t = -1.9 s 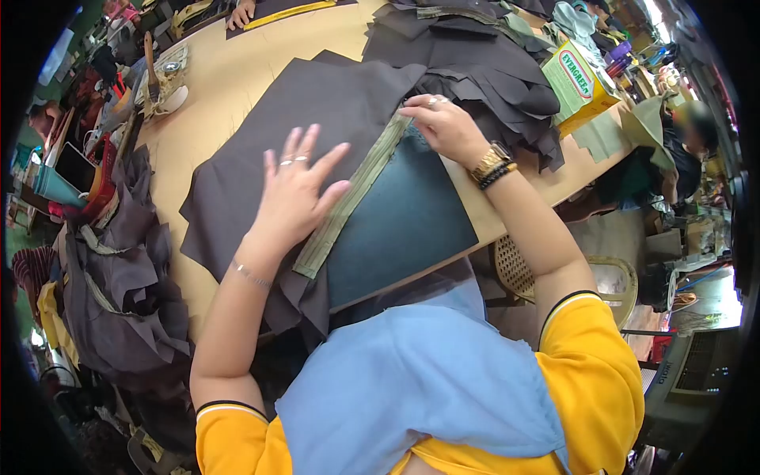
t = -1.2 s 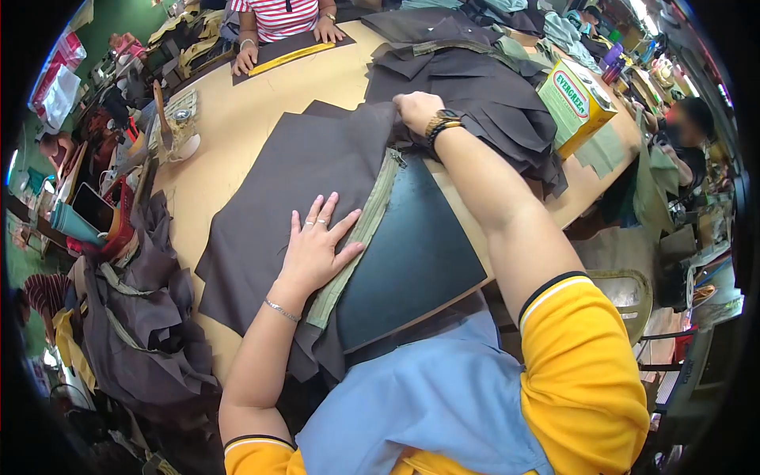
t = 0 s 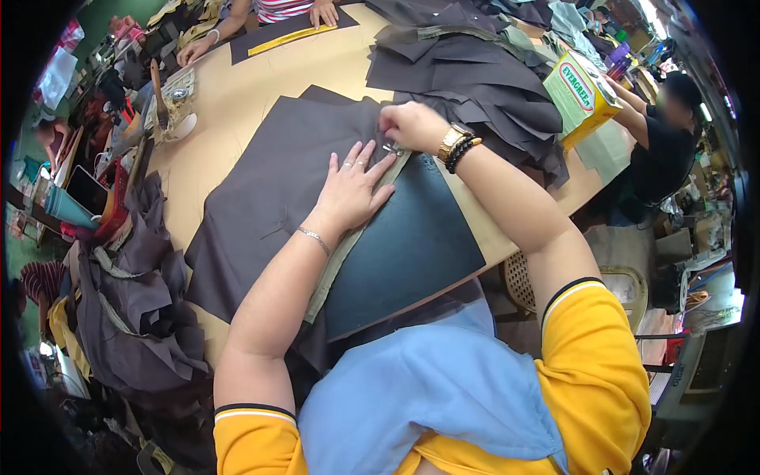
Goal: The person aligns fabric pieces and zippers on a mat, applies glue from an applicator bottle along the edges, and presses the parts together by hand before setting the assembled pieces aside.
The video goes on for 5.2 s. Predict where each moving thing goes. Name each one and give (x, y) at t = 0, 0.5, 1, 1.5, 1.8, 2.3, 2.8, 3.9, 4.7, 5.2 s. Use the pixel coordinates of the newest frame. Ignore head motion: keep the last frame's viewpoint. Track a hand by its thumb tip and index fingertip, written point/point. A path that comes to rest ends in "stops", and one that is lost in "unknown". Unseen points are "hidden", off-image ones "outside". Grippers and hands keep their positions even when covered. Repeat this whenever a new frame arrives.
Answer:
dark brown fabric panel with green zipper: (291, 178) (289, 184) (281, 196) (292, 183) (291, 181) (308, 170) (295, 174) hidden (287, 178) (286, 179)
glue applicator bottle: hidden (489, 195) (489, 195) (489, 195) (489, 195) (494, 193) (462, 161) (449, 160) (442, 171) (436, 184)
left hand: (392, 189)/(391, 156) (390, 181)/(388, 150) (357, 215)/(355, 179) (358, 215)/(355, 181) (359, 215)/(354, 182) (351, 218)/(354, 190) (351, 219)/(352, 190) unknown
right hand: (390, 129)/(388, 125) (459, 98)/(450, 87) (426, 160)/(427, 140) (424, 118)/(423, 118) (419, 109)/(408, 97) (491, 211)/(505, 193) (468, 177)/(473, 155) (464, 173)/(460, 144) (458, 186)/(454, 155) (454, 199)/(447, 168)

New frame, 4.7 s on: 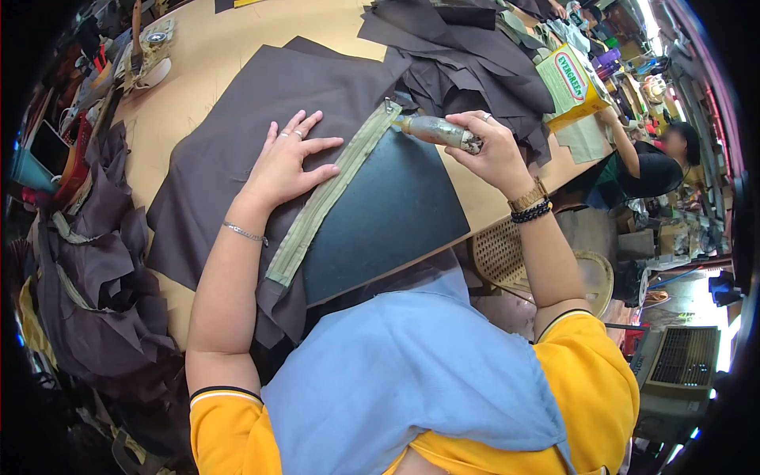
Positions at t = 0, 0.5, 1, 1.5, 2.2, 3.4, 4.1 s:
dark brown fabric panel with green zipper: (267, 125) (266, 127) (264, 129) (261, 126) hidden hidden (251, 137)
glue applicator bottle: (438, 131) (431, 143) (419, 159) (427, 151) (394, 192) (348, 266) (416, 139)
right hand: (451, 148)/(451, 116) (446, 161)/(444, 128) (437, 176)/(432, 143) (444, 169)/(441, 136) (416, 209)/(405, 176) (376, 276)/(353, 247) (426, 166)/(428, 128)

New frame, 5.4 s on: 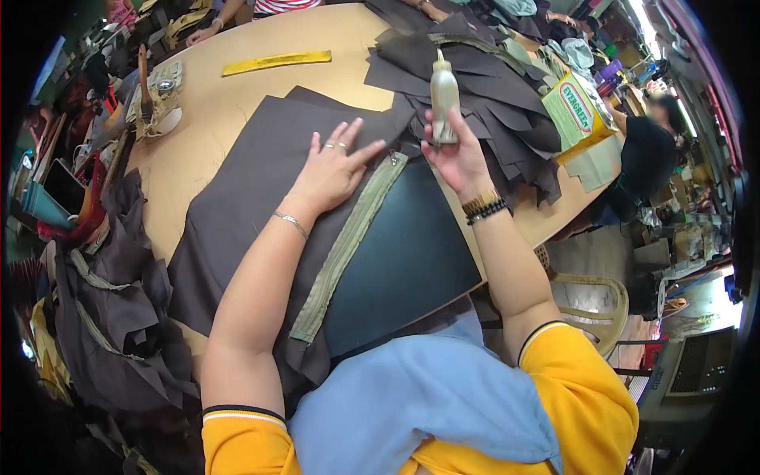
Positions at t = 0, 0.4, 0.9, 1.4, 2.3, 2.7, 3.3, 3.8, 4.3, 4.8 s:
dark brown fabric panel with green zipper: (279, 172) (280, 172) (275, 173) (270, 177) (269, 178) (269, 178) (267, 180) (266, 182) (262, 189) (257, 196)
glue applicator bottle: (444, 101) (419, 102) (393, 112) (374, 124) (426, 114) (441, 150) (436, 147) (428, 164) (414, 191) (396, 228)
left hand: (363, 167)/(376, 144) (361, 169)/(371, 146) (361, 169)/(366, 144) (361, 170)/(365, 144) (360, 168)/(358, 140) (359, 167)/(359, 140) unknown
right hand: (451, 110)/(434, 109) (400, 133)/(405, 127) (393, 145)/(400, 125) (386, 154)/(386, 127) (421, 135)/(433, 115) (446, 161)/(451, 139) (441, 156)/(446, 134) (436, 172)/(438, 151) (425, 202)/(425, 176) (414, 242)/(409, 211)

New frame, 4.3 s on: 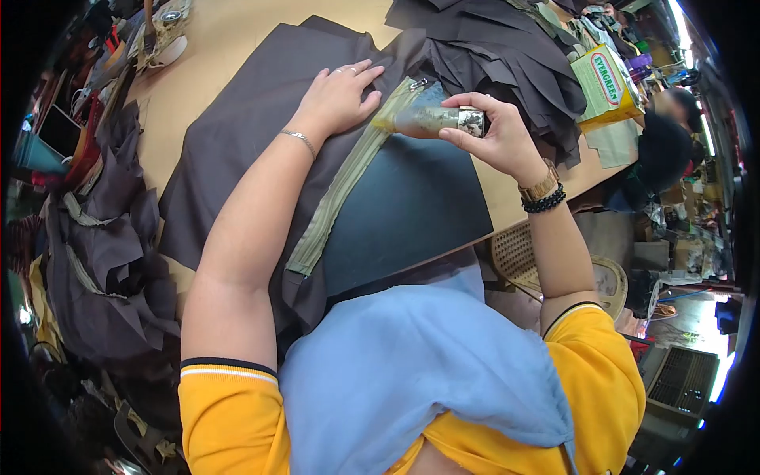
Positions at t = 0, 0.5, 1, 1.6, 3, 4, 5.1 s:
dark brown fabric panel with green zipper: (266, 112) (260, 119) hidden hidden (279, 187) (124, 136) (86, 290)
glue applicator bottle: (433, 121) (410, 159) (420, 169) (402, 195) (338, 284) (456, 162) (525, 172)
right hand: (444, 134)/(447, 108) (428, 175)/(426, 142) (429, 186)/(434, 150) (416, 209)/(415, 173) (368, 281)/(352, 258) (474, 180)/(464, 151) (536, 60)/(544, 56)

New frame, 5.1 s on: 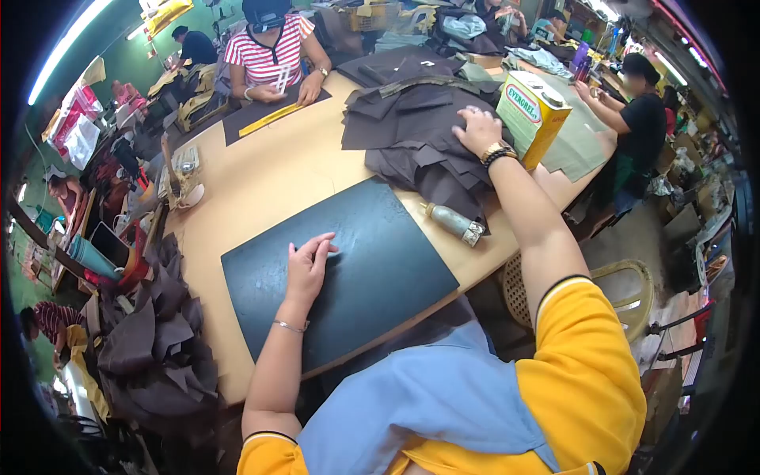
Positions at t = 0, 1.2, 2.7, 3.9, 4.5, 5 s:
dark brown fabric panel with green zipper: (416, 113) (368, 187) (211, 117) (282, 234) (276, 233) (275, 234)
left hand: (325, 246)/(332, 239) (289, 243)/(289, 226) (101, 235)/(92, 189) unknown
right hand: (456, 128)/(462, 119) (351, 235)/(360, 228) (275, 27)/(260, 30) (370, 182)/(378, 177) (360, 199)/(352, 194) (401, 142)/(404, 142)

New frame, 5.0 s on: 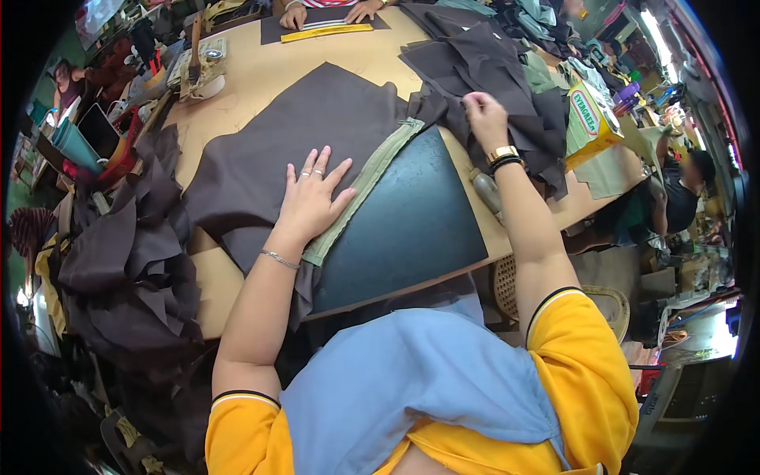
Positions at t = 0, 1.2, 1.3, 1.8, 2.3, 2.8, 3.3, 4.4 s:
glue applicator bottle: (487, 192) hidden hidden (484, 190) (475, 151) (458, 128) (455, 127) (490, 125)
left hand: (353, 192)/(347, 162) (354, 201)/(343, 166) (354, 201)/(343, 166) (341, 198)/(322, 156) unknown
right hand: (467, 97)/(468, 99) (427, 135)/(445, 113) (416, 145)/(427, 111) (478, 182)/(491, 162) (475, 165)/(473, 155) (468, 141)/(470, 119) (467, 141)/(468, 119) (500, 139)/(504, 117)

